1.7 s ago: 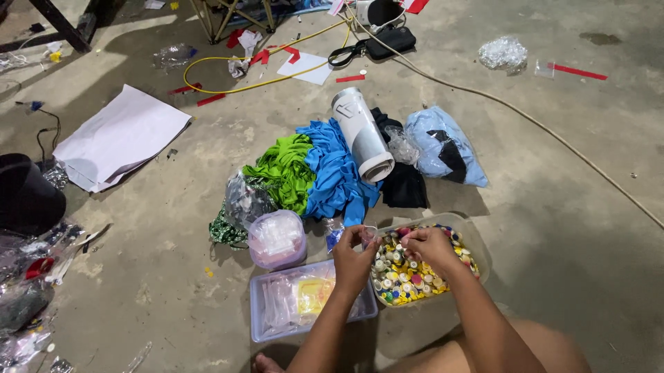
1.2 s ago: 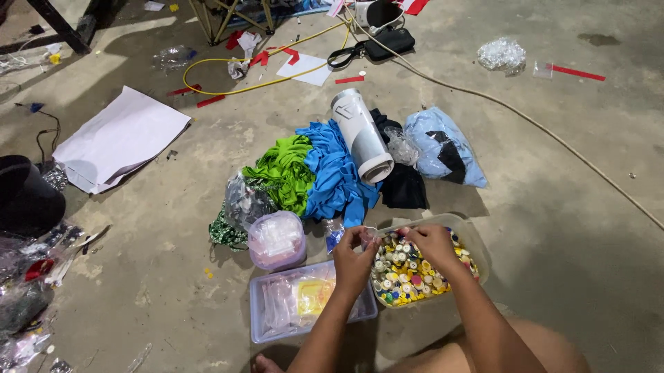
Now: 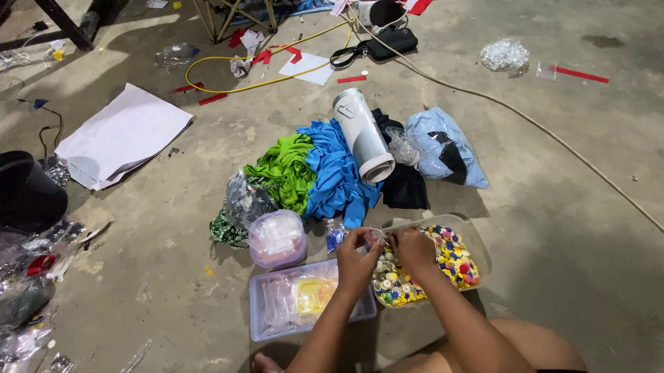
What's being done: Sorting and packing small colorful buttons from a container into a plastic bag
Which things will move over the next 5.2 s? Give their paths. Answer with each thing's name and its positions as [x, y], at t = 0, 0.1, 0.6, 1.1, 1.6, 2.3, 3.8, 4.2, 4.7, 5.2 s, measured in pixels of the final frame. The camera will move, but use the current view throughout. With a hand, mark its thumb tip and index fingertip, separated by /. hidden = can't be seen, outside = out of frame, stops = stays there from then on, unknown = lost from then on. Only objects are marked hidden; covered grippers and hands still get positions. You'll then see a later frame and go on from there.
small clear bag of blue buttons: [371, 241] [372, 242] [372, 240] [372, 241] [380, 252] [391, 259] [375, 245] [368, 239] [375, 245] [365, 239]
left hand: [382, 243]/[371, 231] [382, 242]/[371, 232] [382, 242]/[372, 232] [383, 243]/[373, 232] [397, 255]/[385, 242] [406, 262]/[396, 249] [389, 249]/[377, 236] [382, 243]/[369, 229] [389, 248]/[375, 232] [380, 241]/[368, 230]
right hand: [391, 241]/[395, 239] [391, 239]/[398, 241] [413, 227]/[412, 230] [398, 238]/[402, 240] [416, 241]/[412, 237] [401, 236]/[393, 240] [403, 273]/[406, 271] [411, 270]/[408, 274] [400, 229]/[405, 227] [415, 249]/[413, 247]

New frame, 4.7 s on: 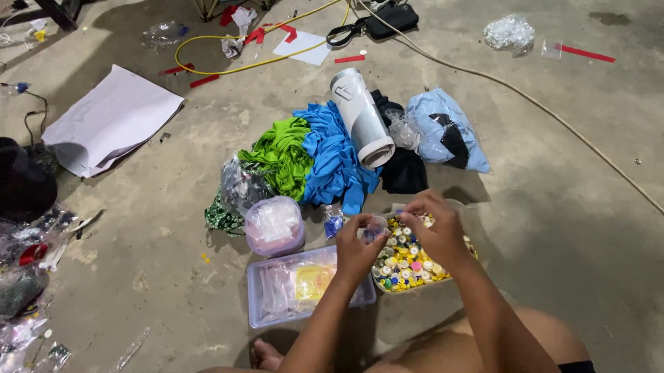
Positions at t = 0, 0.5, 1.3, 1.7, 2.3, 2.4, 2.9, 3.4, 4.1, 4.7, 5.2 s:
small clear bag of blue buttons: [373, 231] [364, 225] [368, 226] [371, 227] [389, 242] [390, 245] [390, 242] [384, 240] [396, 243] [390, 252] [390, 256]
left hand: [388, 234]/[374, 218] [378, 228]/[367, 216] [381, 229]/[368, 217] [384, 229]/[368, 217] [403, 244]/[394, 232] [403, 244]/[396, 233] [402, 242]/[392, 231] [403, 238]/[386, 227] [403, 249]/[396, 239] [391, 226]/[393, 227] [398, 232]/[398, 235]
right hand: [400, 214]/[405, 213] [414, 234]/[411, 233] [410, 241]/[409, 240] [416, 230]/[413, 227] [403, 237]/[405, 238] [403, 240]/[404, 243] [402, 229]/[396, 228] [404, 239]/[401, 220] [401, 220]/[406, 208] [397, 227]/[403, 216] [393, 233]/[400, 222]

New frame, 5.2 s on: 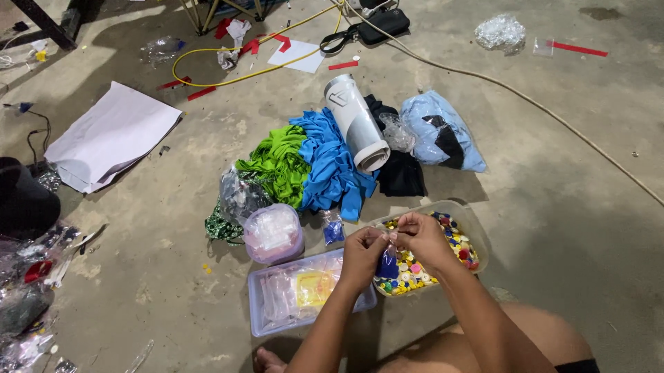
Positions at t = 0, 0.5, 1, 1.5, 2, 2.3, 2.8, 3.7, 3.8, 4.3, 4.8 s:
small clear bag of blue buttons: [387, 259] [387, 253] [377, 241] [346, 226] [346, 232] [351, 229] [352, 232] [351, 237] [351, 237] hidden hidden
left hand: [394, 235]/[394, 238] [378, 232]/[382, 236] [363, 224]/[367, 226] [333, 214]/[334, 217] [335, 225]/[328, 210] [360, 238]/[353, 239] [351, 236]/[341, 226] [349, 270]/[346, 265] [348, 270]/[346, 266] [364, 234]/[363, 239] [376, 228]/[361, 224]
right hand: [390, 236]/[397, 225] [394, 229]/[406, 225] [384, 231]/[388, 217] [370, 237]/[370, 229] [384, 228]/[383, 225] [385, 229]/[384, 226] [409, 224]/[407, 217] [385, 249]/[381, 245] [386, 247]/[383, 245] [393, 225]/[377, 233] [371, 245]/[371, 240]

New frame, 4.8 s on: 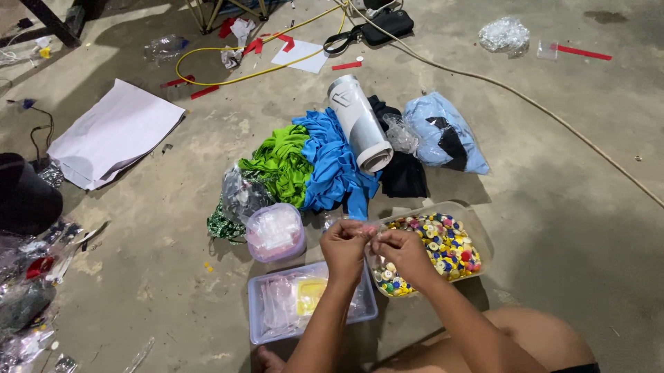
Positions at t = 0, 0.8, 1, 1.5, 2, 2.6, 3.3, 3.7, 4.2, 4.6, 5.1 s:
small clear zip bag: [371, 242] [376, 238] [372, 235] [374, 237] [376, 244] [351, 228] [349, 230] [351, 231] [353, 231] [355, 231] [374, 240]
left hand: [378, 228]/[363, 224] [368, 247]/[374, 232] [355, 248]/[367, 224] [371, 250]/[373, 232] [376, 247]/[373, 243] [370, 226]/[354, 216] [369, 223]/[361, 224] [373, 224]/[363, 225] [374, 225]/[365, 226] [375, 226]/[367, 226] [389, 240]/[376, 240]
right hand: [373, 245]/[373, 240] [384, 241]/[385, 244] [388, 246]/[387, 245] [391, 266]/[369, 256] [390, 267]/[362, 243] [423, 229]/[417, 223] [408, 247]/[406, 245] [411, 231]/[411, 230] [404, 240]/[398, 234] [400, 240]/[396, 237] [400, 232]/[396, 230]

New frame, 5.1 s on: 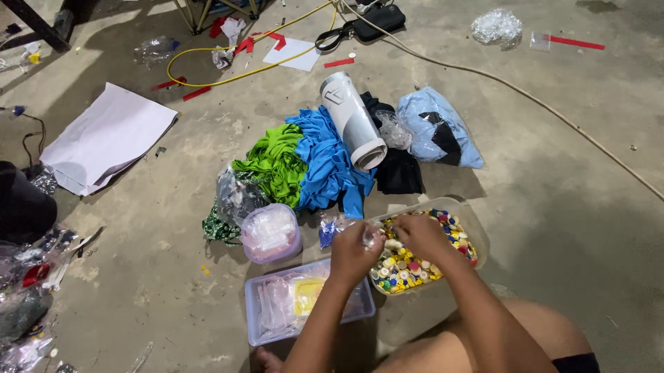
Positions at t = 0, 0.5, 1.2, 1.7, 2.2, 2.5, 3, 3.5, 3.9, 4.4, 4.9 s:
small clear zip bag: [370, 238] [384, 249] [332, 225] [356, 233] [349, 228] [352, 229] [361, 236] [371, 239] [355, 232] [352, 230] [366, 236]
left hand: [386, 239]/[373, 239] [395, 247]/[386, 246] [348, 215]/[342, 223] [382, 234]/[364, 235] [360, 217]/[356, 222] [368, 231]/[353, 217] [383, 236]/[367, 237] [388, 240]/[376, 239] [379, 229]/[369, 227] [375, 225]/[364, 223] [384, 236]/[374, 233]
right hand: [397, 230]/[393, 228] [392, 242]/[384, 241] [409, 245]/[410, 239] [405, 227]/[403, 222] [401, 223]/[398, 220] [398, 251]/[392, 247] [395, 247]/[398, 247] [377, 236]/[374, 228] [405, 243]/[399, 238] [395, 287]/[393, 280] [380, 227]/[376, 226]

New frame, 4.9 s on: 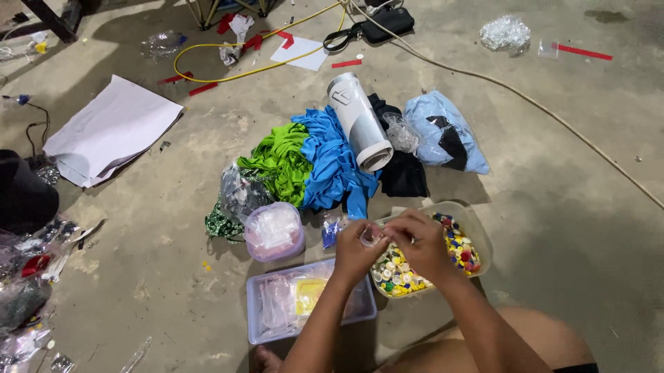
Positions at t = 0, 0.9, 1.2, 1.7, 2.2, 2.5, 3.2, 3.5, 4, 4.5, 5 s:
small clear zip bag: [370, 237] [362, 234] [362, 235] [368, 237] [353, 232] [357, 234] [369, 237] [376, 242] [349, 231] [352, 231] [377, 239]
left hand: [389, 238]/[379, 234] [383, 231]/[373, 231] [383, 233]/[373, 231] [387, 237]/[376, 236] [375, 226]/[367, 228] [379, 229]/[371, 231] [388, 237]/[379, 237] [397, 239]/[385, 238] [370, 223]/[362, 227] [373, 224]/[365, 226] [396, 241]/[384, 241]
right hand: [385, 228]/[382, 227] [394, 238]/[400, 239] [410, 232]/[413, 235] [407, 223]/[399, 222] [412, 235]/[411, 234] [410, 235]/[410, 236] [408, 228]/[405, 225] [387, 241]/[381, 235] [429, 236]/[426, 236] [407, 240]/[406, 238] [412, 229]/[408, 223]

